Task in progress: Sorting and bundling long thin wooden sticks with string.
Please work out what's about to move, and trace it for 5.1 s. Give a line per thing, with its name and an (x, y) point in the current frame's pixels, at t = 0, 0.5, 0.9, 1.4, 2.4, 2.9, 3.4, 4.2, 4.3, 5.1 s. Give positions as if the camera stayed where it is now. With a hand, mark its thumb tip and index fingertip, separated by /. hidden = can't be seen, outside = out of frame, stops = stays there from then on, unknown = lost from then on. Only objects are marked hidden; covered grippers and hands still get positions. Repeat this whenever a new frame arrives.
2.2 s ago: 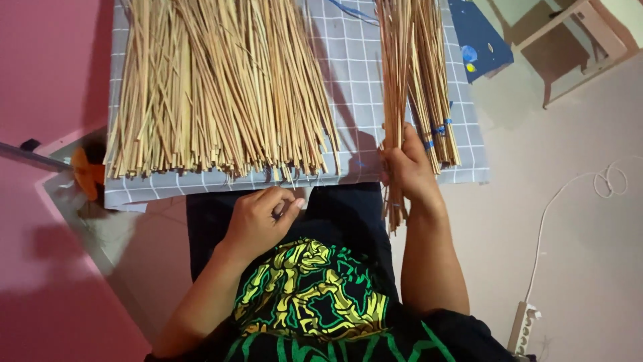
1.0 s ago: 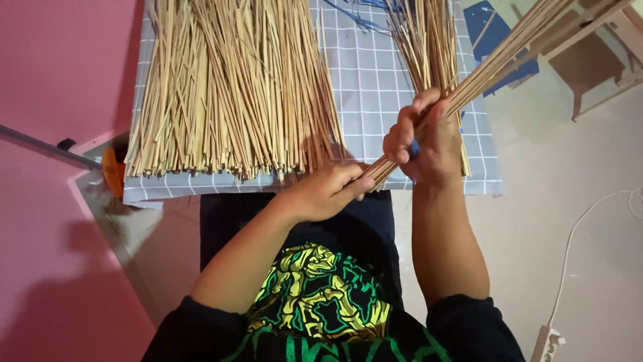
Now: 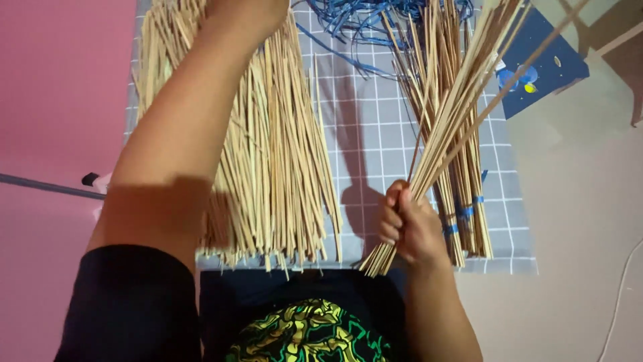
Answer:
bundle of wooden sticks: (447, 126) (269, 85) (342, 82) (303, 82) (104, 217) (65, 226) (121, 175) (441, 172) (452, 186) (423, 178)
blue string: hidden hidden hidden hidden hidden (377, 31) (418, 19) (306, 230) (323, 241) (333, 281)
left hand: outside (349, 183)/(370, 85) (437, 173)/(403, 178) (394, 145)/(373, 177) (219, 215)/(249, 234) (204, 267)/(210, 292) (263, 258)/(245, 283) (366, 295)/(329, 239) (352, 288)/(324, 237) (308, 257)/(303, 211)
right hand: (411, 189)/(394, 203) (318, 195)/(313, 181) (355, 198)/(351, 188) (345, 201)/(347, 198) (306, 232)/(305, 221) (367, 51)/(372, 50) outside (338, 260)/(324, 231) (337, 264)/(326, 235) (328, 263)/(345, 277)

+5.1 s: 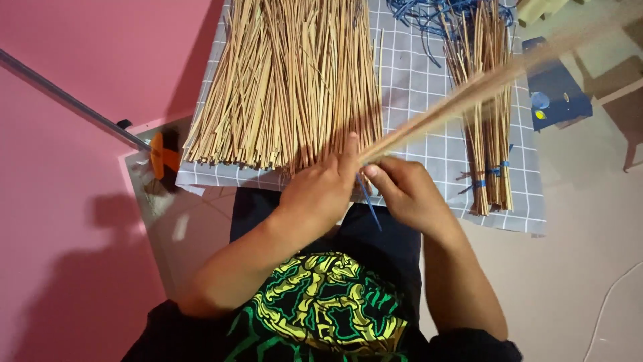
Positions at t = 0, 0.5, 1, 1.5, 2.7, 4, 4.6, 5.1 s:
bundle of wooden sticks: (462, 101) (541, 157) (426, 97) (443, 107) (439, 93) (388, 86) (360, 88) (361, 98)
blue string: (365, 191) (382, 217) (326, 175) (341, 197) (344, 206) (334, 196) (323, 192) (327, 183)
single thin wooden stick: hidden hidden hidden hidden hidden (400, 175) (329, 111) (269, 56)
left hand: (346, 167)/(349, 127) (366, 199)/(374, 184) (341, 182)/(351, 200) (340, 191)/(346, 222) (336, 195)/(344, 227) (328, 190)/(347, 199) (314, 187)/(332, 196) (319, 177)/(336, 182)
right hand: (366, 168)/(375, 189) (407, 188)/(398, 182) (550, 249)/(567, 261) (359, 185)/(347, 177) (359, 191)/(367, 157) (429, 173)/(394, 158) (490, 67)/(476, 54) (341, 213)/(341, 164)

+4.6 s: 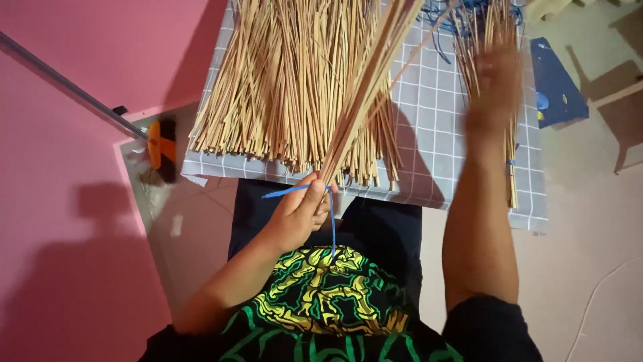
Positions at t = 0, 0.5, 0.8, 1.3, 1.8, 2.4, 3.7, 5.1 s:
bundle of wooden sticks: (367, 85) (366, 95) (368, 99) (444, 118) (462, 121) (383, 117) (376, 129) (378, 124)
blue string: (327, 188) (330, 179) (332, 181) (349, 204) (372, 186) (364, 161) (359, 171) (356, 158)
single thin wooden stick: (328, 101) (275, 49) stops
left hand: (318, 183)/(335, 192) (323, 173)/(339, 178) (325, 172)/(341, 183) (350, 204)/(364, 186) (358, 185)/(364, 177) (363, 175)/(376, 166) (355, 170)/(357, 159) (356, 164)/(358, 144)
right hand: (493, 68)/(480, 55) (345, 209)/(345, 160) (358, 216)/(338, 207) (356, 192)/(351, 196) (368, 177)/(369, 175) (364, 158)/(365, 152) (370, 168)/(363, 165) (360, 174)/(360, 169)

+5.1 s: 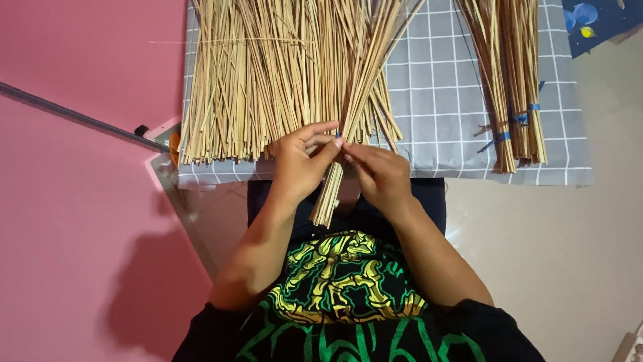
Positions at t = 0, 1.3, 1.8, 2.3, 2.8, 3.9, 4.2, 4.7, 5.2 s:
bundle of wooden sticks: (357, 96) (357, 110) (359, 103) (418, 83) (423, 57) (449, 32) (585, 24) (516, 51) (510, 19)
blue string: (340, 138) (348, 154) (349, 153) (373, 164) (396, 138) (423, 87) (448, 93) (490, 103) (530, 113)
looped blue string: hidden hidden hidden hidden hidden (435, 12) (435, 12) (435, 12) outside
left hand: (342, 144)/(340, 122) (333, 116)/(342, 101) (338, 185)/(342, 181) (369, 208)/(369, 188) (396, 207)/(390, 169) (393, 208)/(399, 195) (379, 212)/(384, 200) (346, 199)/(350, 194) (342, 188)/(346, 184)
right hand: (346, 155)/(344, 149) (364, 190)/(356, 180) (375, 174)/(357, 173) (402, 161)/(368, 149) (417, 133)/(389, 132) (435, 92)/(426, 92) (544, 76)/(529, 76) (527, 104)/(529, 118) (446, 28)/(432, 9)

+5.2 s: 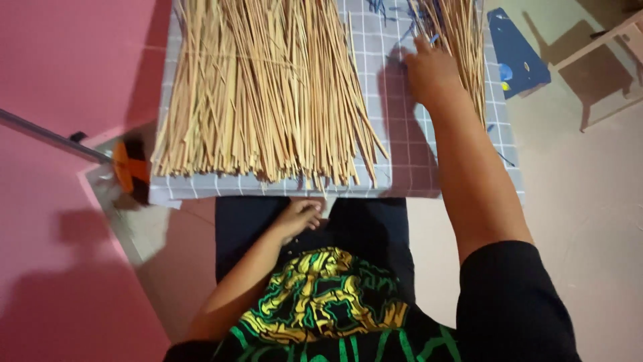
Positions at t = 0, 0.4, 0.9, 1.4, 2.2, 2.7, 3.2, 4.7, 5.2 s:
looped blue string: (422, 38) (383, 1) outside hidden hidden hidden hidden hidden hidden
single thin wooden stick: (226, 57) (226, 57) (226, 57) (226, 57) (226, 57) (266, 73) outside (384, 70) (376, 112)
left hand: (318, 210)/(320, 206) (319, 210)/(324, 216) (316, 205)/(311, 208) (330, 219)/(333, 217) (292, 97)/(278, 107) (300, 61)/(299, 79) (343, 9)/(344, 9) (253, 130)/(267, 121) (243, 143)/(245, 132)
right hand: (417, 70)/(405, 53) outside outside (347, 6)/outside outside (396, 3)/outside (358, 82)/(338, 82) (436, 149)/(427, 135) (462, 201)/(450, 187)

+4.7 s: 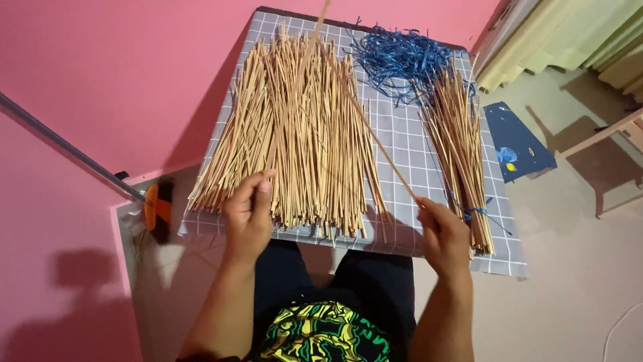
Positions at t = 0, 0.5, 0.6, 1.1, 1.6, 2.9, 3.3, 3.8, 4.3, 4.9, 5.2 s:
single thin wooden stick: (380, 146) (370, 178) (368, 185) hidden hidden hidden hidden hidden hidden hidden hidden
small bunch of wooden sticks: hidden hidden hidden hidden (229, 148) (259, 147) (256, 160) (252, 157) (264, 148) (291, 156) (260, 152)
few loose wooden sticks: hidden hidden hidden (376, 185) (383, 156) (407, 145) (392, 145) hidden hidden hidden hidden
left hand: (266, 182)/(278, 176) (256, 190)/(259, 181) (271, 204)/(278, 199) (263, 230)/(259, 224) (247, 221)/(261, 232) (310, 210)/(322, 206) (316, 215)/(323, 246) (313, 217)/(324, 233) (306, 219)/(304, 251) (315, 228)/(329, 243) (293, 219)/(306, 235)
right hand: (424, 214)/(416, 201) (448, 264)/(436, 249) (455, 257)/(443, 244) (464, 205)/(481, 191) (387, 216)/(389, 215) (366, 228)/(363, 229) (351, 237)/(349, 235) (336, 235)/(344, 239) (370, 217)/(370, 221) (319, 257)/(329, 251) (386, 238)/(393, 233)

